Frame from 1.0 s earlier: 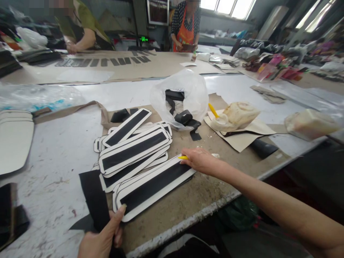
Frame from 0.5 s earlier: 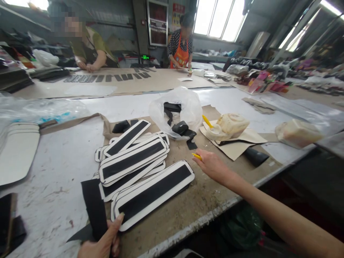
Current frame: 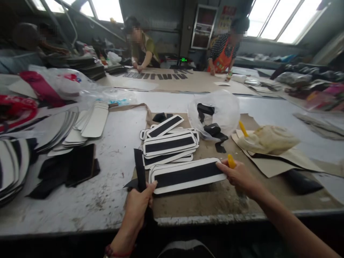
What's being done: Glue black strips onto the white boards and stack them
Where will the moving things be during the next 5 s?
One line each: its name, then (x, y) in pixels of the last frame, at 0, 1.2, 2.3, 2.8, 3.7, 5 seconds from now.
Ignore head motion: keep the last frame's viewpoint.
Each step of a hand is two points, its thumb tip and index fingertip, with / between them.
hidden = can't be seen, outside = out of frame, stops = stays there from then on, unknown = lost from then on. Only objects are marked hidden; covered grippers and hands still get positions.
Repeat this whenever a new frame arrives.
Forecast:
yellow glue brush: (234, 170) (221, 181) (221, 178) (218, 172) (199, 135) (178, 181)
bunch of black strips: (141, 179) (111, 199) (119, 196) (124, 194) (129, 152) (141, 188)
white board with black strip: (188, 176) (170, 191) (172, 187) (174, 183) (165, 146) (167, 149)
left hand: (159, 180)/(151, 189) (132, 198)/(131, 194) (141, 190)/(136, 190) (139, 187)/(140, 186) (139, 142)/(139, 150) (151, 184)/(149, 202)
right hand: (217, 163)/(221, 170) (205, 174)/(213, 181) (205, 176)/(210, 181) (203, 163)/(207, 171) (189, 136)/(197, 143) (176, 174)/(181, 179)

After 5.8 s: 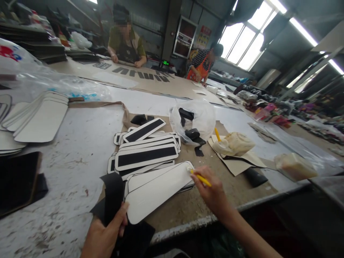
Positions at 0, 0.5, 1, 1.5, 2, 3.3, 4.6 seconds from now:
yellow glue brush: (200, 178) (171, 195) (193, 179) (162, 215) (197, 189) (170, 185) (171, 171)
bunch of black strips: (112, 203) (114, 205) (111, 201) (114, 193) (91, 204) (71, 245) (106, 198)
black strip: hidden hidden hidden hidden hidden (161, 208) (150, 188)
left hand: (130, 201)/(122, 226) (129, 203)/(125, 225) (127, 198)/(122, 221) (130, 194)/(122, 216) (106, 200)/(112, 214) (97, 235)/(99, 238) (122, 197)/(111, 214)
right hand: (195, 177)/(194, 178) (166, 190)/(169, 193) (187, 175)/(189, 177) (157, 211)/(153, 213) (191, 173)/(184, 185) (155, 197)/(165, 201) (165, 182)/(173, 181)

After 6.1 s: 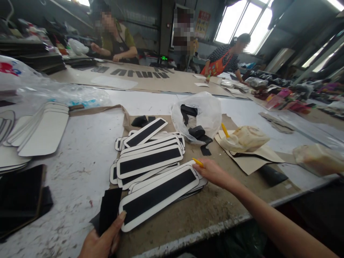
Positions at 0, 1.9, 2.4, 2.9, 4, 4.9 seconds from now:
yellow glue brush: (199, 163) (252, 130) (244, 132) (267, 143) (163, 197) (199, 186)
bunch of black strips: (110, 211) hidden hidden (120, 209) hidden (115, 215)
white board: (160, 196) (137, 153) stops
white board: hidden (169, 182) (169, 182) (169, 182) (169, 182) (161, 191)
black strip: (160, 196) (137, 153) stops
right hand: (193, 164)/(198, 170) (250, 121)/(244, 130) (239, 129)/(238, 131) (261, 141)/(258, 144) (154, 195)/(161, 193) (192, 186)/(189, 186)

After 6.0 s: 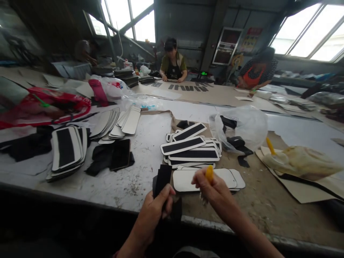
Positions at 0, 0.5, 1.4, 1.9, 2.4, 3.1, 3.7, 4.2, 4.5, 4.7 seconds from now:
yellow glue brush: (208, 181) (214, 193) (188, 169) (183, 172) (234, 171) (226, 166) (238, 166) (249, 175) (245, 170) (239, 153)
bunch of black strips: (163, 185) (179, 206) (165, 175) (168, 173) (169, 173) (171, 173) (171, 172) (164, 173) (160, 167) (160, 147)
white board: (203, 180) (203, 180) (203, 180) (203, 180) (203, 180) (203, 180) (202, 178) (204, 176) (201, 170) (196, 146)
black strip: hidden (195, 187) (197, 182) (197, 182) (204, 179) (201, 178) (202, 178) (205, 175) (202, 169) (197, 146)
left hand: (172, 183)/(174, 196) (188, 207)/(192, 215) (177, 176)/(172, 185) (179, 175)/(173, 184) (180, 177)/(173, 184) (183, 177)/(173, 186) (183, 177)/(173, 185) (176, 175)/(169, 183) (172, 169)/(163, 178) (172, 145)/(161, 153)
right hand: (197, 174)/(196, 183) (199, 178)/(203, 187) (184, 179)/(194, 179) (182, 178)/(187, 179) (228, 178)/(233, 182) (224, 171)/(229, 173) (234, 166)/(235, 170) (231, 168)/(240, 173) (230, 163)/(238, 167) (221, 143)/(229, 146)

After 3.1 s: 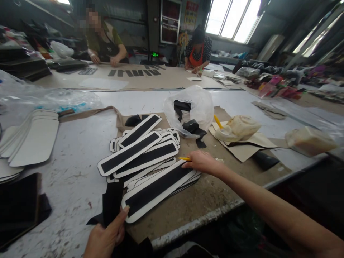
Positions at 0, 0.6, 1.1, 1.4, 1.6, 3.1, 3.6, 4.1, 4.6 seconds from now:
yellow glue brush: (185, 158) (195, 154) (203, 166) (198, 164) (190, 146) (164, 187) (191, 175) (232, 157) (209, 162)
bunch of black strips: (112, 206) (113, 205) (95, 217) (77, 218) (67, 185) (125, 200) (127, 200) (125, 199) (105, 221)
white board: (159, 190) (159, 189) (159, 188) (151, 185) (141, 155) (148, 151) stops
white board: hidden hidden hidden hidden (169, 184) (169, 184) (169, 184) (169, 184) (167, 194)
black strip: (159, 189) (159, 188) (158, 189) (150, 186) (140, 155) (148, 151) stops
left hand: (131, 204)/(121, 221) (131, 203)/(121, 221) (116, 211)/(111, 224) (102, 210)/(93, 229) (91, 173)/(79, 192) (136, 201)/(133, 197) (137, 201)/(134, 197) (137, 201)/(134, 197) (123, 214)/(124, 227)
right hand: (183, 166)/(189, 165) (191, 157)/(194, 159) (186, 165)/(196, 165) (182, 163)/(192, 160) (171, 139)/(181, 139) (156, 178)/(161, 180) (182, 167)/(184, 171) (221, 156)/(222, 162) (201, 163)/(205, 169)

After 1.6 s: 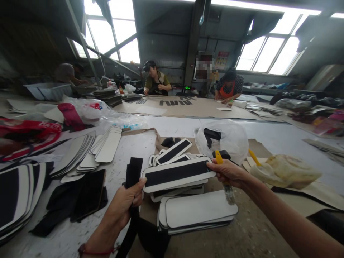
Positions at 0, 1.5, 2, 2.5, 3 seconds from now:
yellow glue brush: (224, 176) (197, 211) (225, 208) (276, 203) (246, 201)
bunch of black strips: (134, 183) (159, 213) (160, 214) (160, 212) (147, 224)
white board: (201, 209) (201, 209) (201, 209) (201, 209) (199, 221)
left hand: (149, 179)/(137, 191) (168, 218)/(164, 213) (168, 218)/(165, 213) (170, 218)/(166, 213) (161, 224)/(159, 239)
right hand: (205, 165)/(214, 167) (192, 199)/(194, 204) (216, 196)/(217, 202) (262, 197)/(263, 205) (236, 199)/(240, 208)

